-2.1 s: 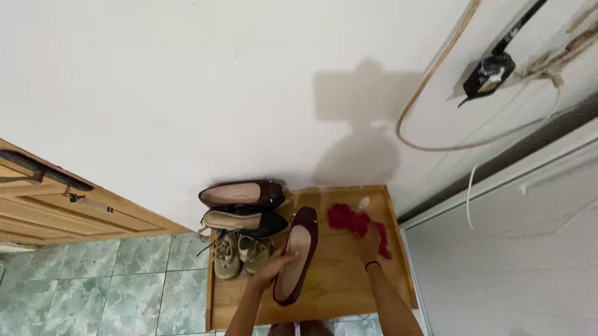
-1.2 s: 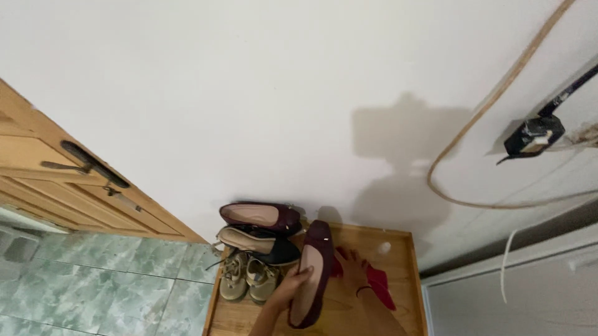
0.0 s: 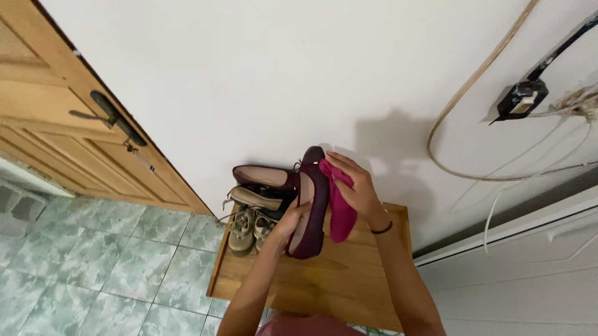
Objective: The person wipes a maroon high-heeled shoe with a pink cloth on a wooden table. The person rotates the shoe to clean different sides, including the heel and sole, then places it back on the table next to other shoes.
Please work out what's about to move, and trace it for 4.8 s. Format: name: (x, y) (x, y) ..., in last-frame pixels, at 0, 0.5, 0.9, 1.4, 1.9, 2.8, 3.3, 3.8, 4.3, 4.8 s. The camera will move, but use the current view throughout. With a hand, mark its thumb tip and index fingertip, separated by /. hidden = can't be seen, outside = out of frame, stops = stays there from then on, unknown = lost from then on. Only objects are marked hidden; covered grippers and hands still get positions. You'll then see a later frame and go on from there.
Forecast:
maroon shoe with bow: (311, 203) (316, 191) (322, 197) (305, 189) (310, 187) (301, 168) (293, 176) (297, 167) (323, 189) (306, 171)
pink cloth: (340, 203) (324, 220) (354, 173) (331, 237) (326, 198) (323, 226) (325, 202) (349, 222) (346, 180) (344, 230)
left hand: (316, 195)/(317, 187) (318, 191)/(314, 184) (329, 193)/(321, 184) (307, 187)/(301, 179) (320, 186)/(309, 172) (308, 164)/(291, 153) (301, 174)/(303, 176) (304, 173)/(299, 165) (332, 190)/(329, 177) (312, 170)/(310, 161)
right hand: (334, 178)/(324, 157) (328, 229)/(312, 216) (351, 163)/(357, 136) (328, 228)/(315, 212) (330, 200)/(323, 185) (324, 217)/(312, 201) (334, 199)/(324, 177) (363, 210)/(365, 188) (352, 174)/(345, 154) (351, 211)/(339, 194)

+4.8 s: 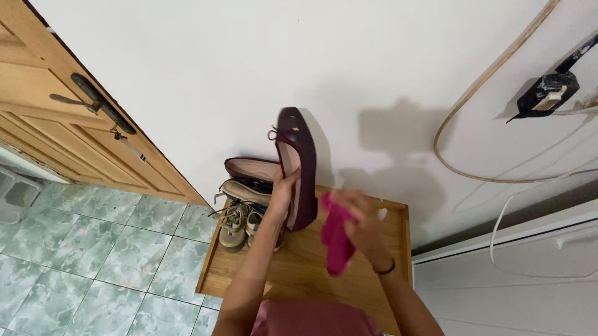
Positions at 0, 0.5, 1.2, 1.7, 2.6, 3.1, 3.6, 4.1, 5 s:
maroon shoe with bow: (299, 168) (292, 163) (282, 163) (285, 174) (294, 172) (307, 197) (310, 203) (299, 192) (316, 205)
pink cloth: (336, 232) (302, 215) (308, 229) (319, 219) (334, 222) (329, 184) (338, 179) (307, 221) (345, 186)
left hand: (305, 167)/(303, 158) (295, 160)/(300, 162) (287, 164)/(290, 160) (287, 167)/(298, 165) (301, 178)/(294, 170) (316, 200)/(314, 189) (318, 210)/(318, 193) (302, 198)/(300, 198) (327, 204)/(326, 184)
right hand: (345, 213)/(333, 194) (310, 222)/(300, 206) (321, 229)/(306, 216) (315, 225)/(312, 222) (350, 216)/(337, 198) (340, 178)/(328, 158) (347, 163)/(337, 146) (317, 225)/(303, 215) (358, 182)/(348, 163)

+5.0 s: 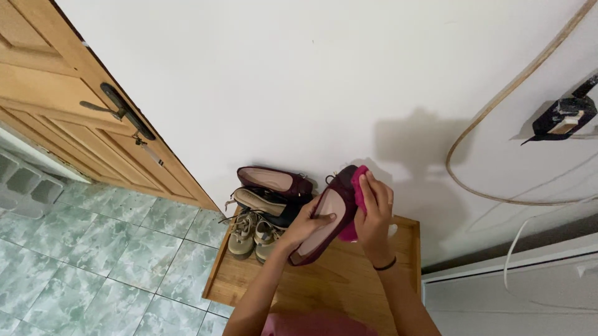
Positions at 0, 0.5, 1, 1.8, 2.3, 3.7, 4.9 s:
maroon shoe with bow: (326, 216) (330, 210) (327, 216) (308, 201) (318, 219) (317, 214) (301, 185)
pink cloth: (357, 199) (346, 226) (347, 224) (311, 246) (334, 197) (348, 228) (329, 236)
left hand: (337, 215)/(337, 195) (335, 205)/(331, 188) (330, 210)/(327, 191) (311, 197)/(311, 186) (325, 219)/(320, 202) (324, 216)/(327, 218) (306, 185)/(311, 183)
right hand: (370, 195)/(361, 176) (356, 228)/(353, 203) (365, 217)/(357, 195) (310, 257)/(308, 243) (344, 203)/(333, 185) (363, 216)/(355, 194) (337, 228)/(323, 208)

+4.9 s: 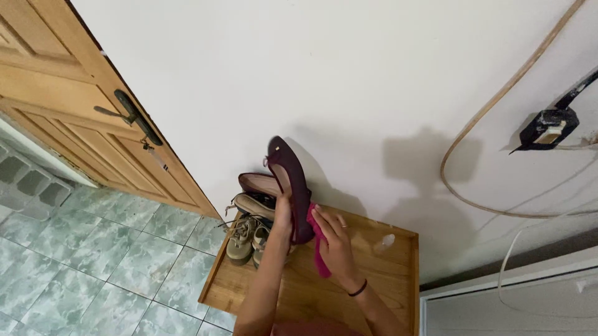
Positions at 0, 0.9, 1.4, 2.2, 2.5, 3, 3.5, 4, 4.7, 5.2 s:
maroon shoe with bow: (292, 189) (285, 187) (288, 190) (297, 194) (300, 200) (305, 216) (302, 216) (307, 223) (317, 230) (317, 225)
pink cloth: (318, 239) (311, 234) (305, 231) (306, 246) (299, 249) (326, 204) (322, 227) (338, 255) (339, 205) (340, 202)
left hand: (297, 190)/(302, 188) (285, 183)/(281, 175) (289, 184)/(294, 184) (300, 198)/(305, 198) (304, 197)/(310, 194) (314, 214)/(310, 194) (310, 210)/(298, 189) (306, 227)/(295, 195) (319, 240)/(309, 196) (320, 231)/(308, 190)
right hand: (326, 231)/(313, 211) (321, 238)/(309, 226) (309, 241)/(303, 231) (304, 258)/(293, 250) (298, 258)/(288, 253) (324, 210)/(315, 198) (336, 220)/(319, 200) (350, 237)/(331, 216) (342, 194)/(325, 185) (359, 198)/(337, 182)

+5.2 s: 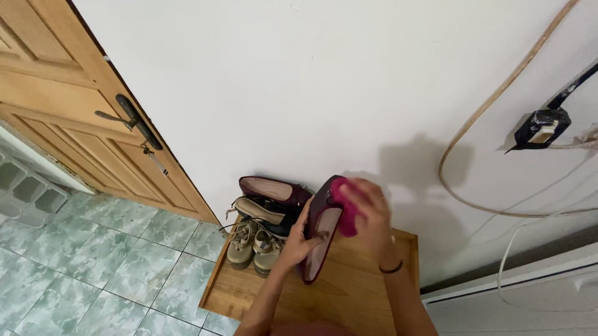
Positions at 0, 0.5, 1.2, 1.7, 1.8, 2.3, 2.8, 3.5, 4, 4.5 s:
maroon shoe with bow: (322, 229) (321, 234) (322, 230) (320, 229) (317, 225) (322, 225) (307, 208) (314, 222) (313, 221) (309, 206)
pink cloth: (345, 205) (339, 218) (345, 205) (356, 218) (365, 195) (326, 183) (315, 233) (344, 202) (320, 198) (322, 226)
left hand: (325, 235)/(312, 195) (323, 242)/(310, 201) (321, 244)/(309, 199) (325, 239)/(306, 204) (302, 220)/(300, 203) (305, 205)/(307, 185) (292, 195)/(291, 179) (299, 203)/(296, 188) (301, 205)/(293, 188) (309, 201)/(293, 183)
right hand: (364, 202)/(342, 186) (349, 211)/(336, 197) (358, 201)/(342, 183) (363, 198)/(351, 175) (374, 190)/(367, 167) (328, 191)/(316, 173) (332, 248)/(304, 227) (359, 191)/(338, 167) (330, 209)/(310, 188) (320, 232)/(307, 221)

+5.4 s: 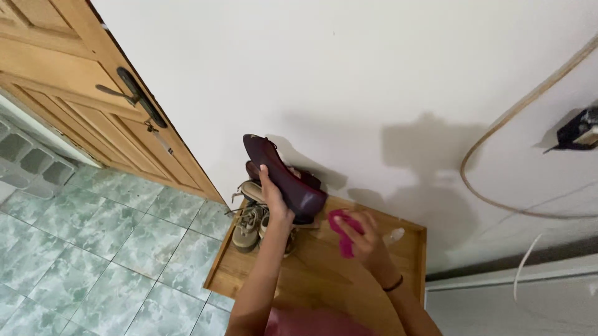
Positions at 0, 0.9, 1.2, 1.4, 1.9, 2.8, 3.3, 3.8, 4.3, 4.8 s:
maroon shoe with bow: (284, 178) (299, 193) (299, 192) (303, 194) (299, 203) (290, 199) (287, 199) (295, 200) (297, 199) (292, 195)
pink cloth: (344, 230) (330, 240) (341, 240) (333, 232) (344, 242) (305, 208) (323, 192) (313, 187) (322, 206) (299, 217)
left hand: (264, 166)/(281, 164) (293, 180)/(311, 176) (288, 180)/(306, 175) (295, 182)/(311, 177) (293, 198)/(307, 194) (290, 195)/(288, 181) (292, 193)/(288, 177) (298, 194)/(297, 178) (296, 194)/(296, 175) (290, 191)/(283, 171)
right hand: (339, 233)/(338, 217) (340, 235)/(327, 228) (355, 230)/(343, 221) (341, 227)/(341, 218) (358, 246)/(354, 224) (302, 231)/(290, 206) (300, 192)/(299, 180) (306, 201)/(302, 189) (316, 195)/(326, 185) (312, 232)/(293, 215)

